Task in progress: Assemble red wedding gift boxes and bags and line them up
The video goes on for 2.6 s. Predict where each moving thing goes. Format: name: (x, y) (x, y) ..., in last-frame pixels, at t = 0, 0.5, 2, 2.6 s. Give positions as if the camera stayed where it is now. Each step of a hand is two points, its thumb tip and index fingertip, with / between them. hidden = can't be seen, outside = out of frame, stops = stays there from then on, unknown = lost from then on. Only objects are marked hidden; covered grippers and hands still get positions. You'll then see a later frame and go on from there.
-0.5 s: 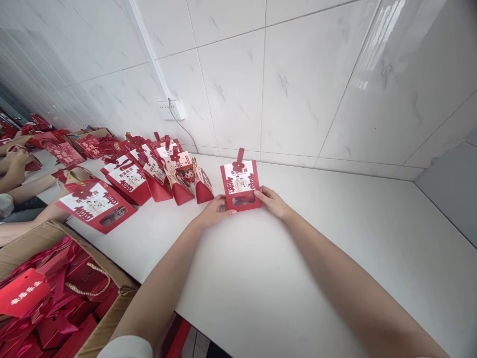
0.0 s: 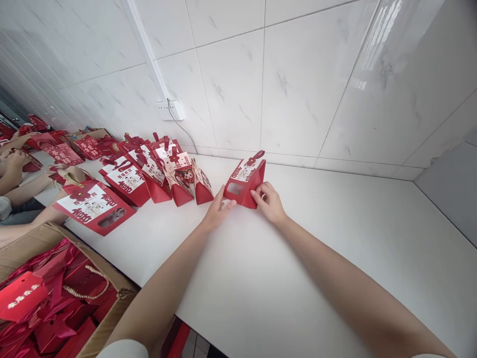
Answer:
left hand: (234, 201)/(227, 186) (233, 206)/(213, 174) (226, 193)/(219, 187) (230, 196)/(234, 198)
right hand: (253, 191)/(258, 199) (266, 163)/(258, 164) (258, 191)/(255, 186) (257, 191)/(251, 190)

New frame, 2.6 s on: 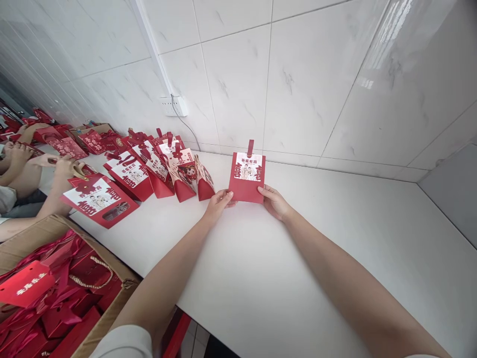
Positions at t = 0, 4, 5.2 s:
red gift box with window and red loop: (247, 178) (244, 191) (242, 189)
left hand: (232, 192)/(235, 195) (235, 206)/(236, 198) (230, 196)/(236, 190)

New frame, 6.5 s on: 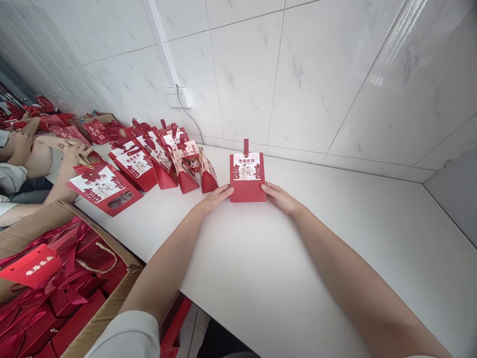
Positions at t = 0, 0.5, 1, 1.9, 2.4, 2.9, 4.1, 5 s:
red gift box with window and red loop: (247, 177) (248, 177) (247, 179) (245, 184) (245, 185) (245, 188) (246, 183) (247, 180)
left hand: (234, 189)/(241, 185) (235, 195)/(238, 197) (242, 195)/(235, 192) (235, 190)/(236, 180) (230, 184)/(230, 185) (236, 182)/(229, 195) (233, 193)/(231, 195) (245, 197)/(237, 180)
right hand: (263, 185)/(253, 184) (262, 185)/(253, 183) (261, 183)/(260, 178) (257, 189)/(253, 184) (261, 186)/(257, 184) (260, 181)/(259, 195) (269, 185)/(267, 193) (257, 188)/(262, 188)

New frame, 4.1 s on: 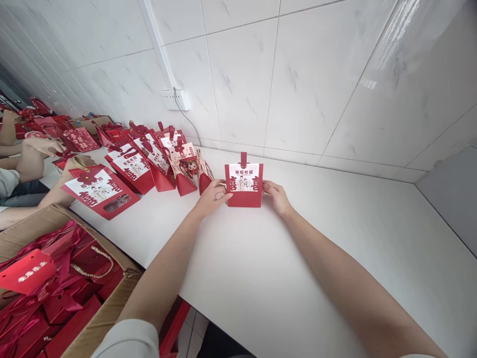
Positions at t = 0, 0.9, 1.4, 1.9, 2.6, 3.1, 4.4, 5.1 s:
red gift box with window and red loop: (244, 185) (244, 182) (163, 154) (259, 189) (243, 184) (244, 181) (244, 179) (238, 188)
left hand: (231, 196)/(229, 197) (242, 199)/(235, 183) (188, 169)/(175, 162) (245, 208)/(238, 187) (231, 189)/(231, 182) (231, 185)/(233, 185) (232, 186)/(239, 186) (228, 188)/(232, 182)
right hand: (266, 187)/(265, 195) (255, 190)/(260, 190) (265, 181)/(263, 184) unknown

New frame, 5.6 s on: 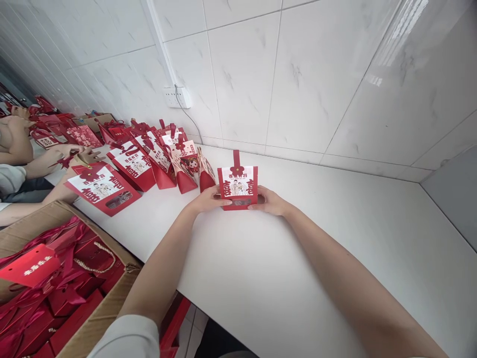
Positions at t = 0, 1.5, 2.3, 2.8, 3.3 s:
red gift box with window and red loop: (238, 188) (242, 182) (242, 182) (223, 200) (202, 207)
left hand: (232, 204)/(235, 189) (222, 188)/(220, 177) (223, 185)/(224, 181) (197, 164)/(207, 164) (201, 180)/(219, 180)

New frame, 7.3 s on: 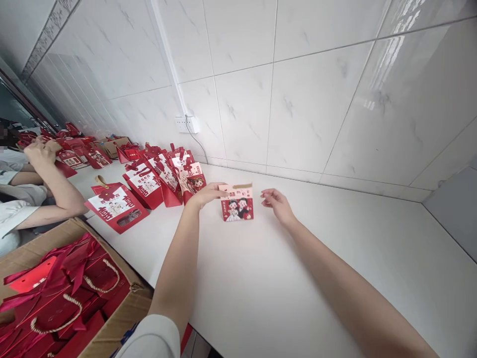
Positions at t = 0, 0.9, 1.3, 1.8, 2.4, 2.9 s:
cartoon couple gift box with gold loop: (237, 203) (266, 222) (268, 223) (268, 225) (270, 224) (284, 242)
left hand: (229, 191)/(230, 189) (265, 208)/(270, 207) (268, 208)/(263, 214) (266, 209)/(264, 212) (269, 195)/(271, 199) (280, 196)/(277, 205)
right hand: (262, 196)/(260, 198) (285, 202)/(278, 202) (271, 200)/(265, 193) (275, 208)/(276, 209) (277, 198)/(280, 205) (288, 196)/(300, 208)

